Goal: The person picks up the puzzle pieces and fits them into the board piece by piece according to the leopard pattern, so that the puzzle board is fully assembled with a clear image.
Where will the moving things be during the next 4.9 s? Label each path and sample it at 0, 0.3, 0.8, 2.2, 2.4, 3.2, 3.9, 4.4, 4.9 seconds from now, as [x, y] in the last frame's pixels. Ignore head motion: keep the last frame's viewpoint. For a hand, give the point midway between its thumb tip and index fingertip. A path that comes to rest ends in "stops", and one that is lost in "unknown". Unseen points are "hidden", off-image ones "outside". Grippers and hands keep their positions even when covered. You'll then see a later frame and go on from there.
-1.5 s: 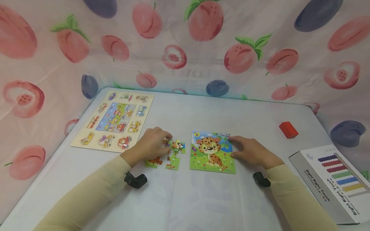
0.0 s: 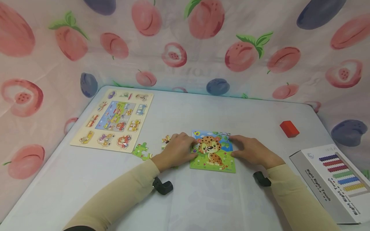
left hand: [199, 149] [199, 148] [200, 147] [198, 149] [194, 148] [172, 143] [166, 142] [163, 141] [162, 137]

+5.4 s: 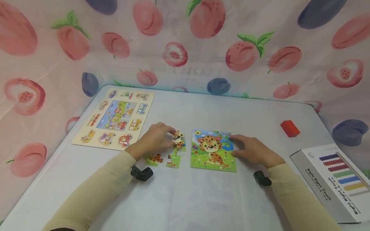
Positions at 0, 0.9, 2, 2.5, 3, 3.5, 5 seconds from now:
puzzle piece with leopard face: [178, 138] [202, 146] [211, 145] stops
left hand: [176, 138] [200, 145] [210, 146] [212, 147] [211, 148] [211, 149] [190, 144]

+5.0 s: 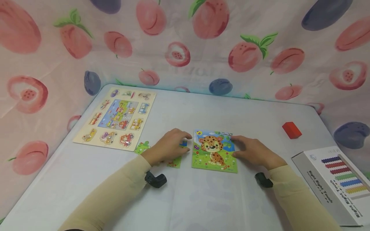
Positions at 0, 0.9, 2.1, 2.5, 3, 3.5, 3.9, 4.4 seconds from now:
blue and green puzzle edge piece: [183, 144] [181, 146] [181, 146] [181, 141] [191, 139] [208, 141] [222, 143] [226, 146]
left hand: [192, 144] [179, 145] [179, 145] [179, 142] [187, 140] [204, 142] [215, 145] [219, 146]

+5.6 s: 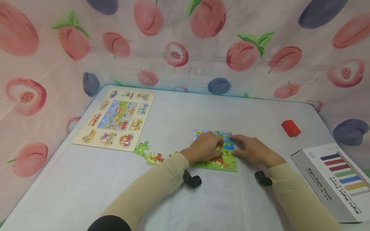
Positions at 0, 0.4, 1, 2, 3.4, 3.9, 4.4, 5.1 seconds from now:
left hand: [223, 148] [222, 150] [224, 149] [219, 143] [189, 141] [170, 144] [157, 148] [146, 149]

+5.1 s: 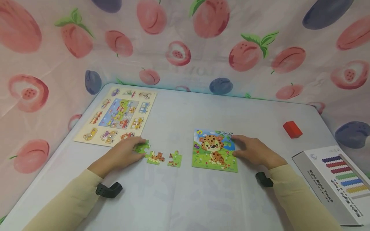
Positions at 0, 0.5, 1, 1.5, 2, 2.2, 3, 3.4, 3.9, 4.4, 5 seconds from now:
green grass puzzle corner piece: [142, 148] [142, 148] [143, 148] [144, 147] [145, 144] [145, 142] [166, 148] [179, 150] [195, 155] [201, 156] [203, 156]
left hand: [147, 148] [146, 149] [148, 148] [149, 147] [150, 144] [151, 142] [171, 148] [183, 151] [200, 155] [206, 156] [208, 156]

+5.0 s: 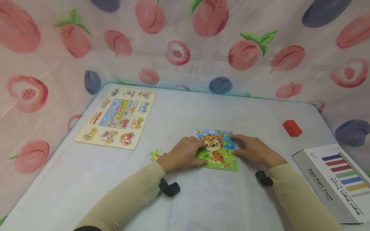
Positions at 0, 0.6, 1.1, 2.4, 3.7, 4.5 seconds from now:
left hand: [208, 155] [207, 156] [206, 156] [203, 157] [164, 150] [158, 155]

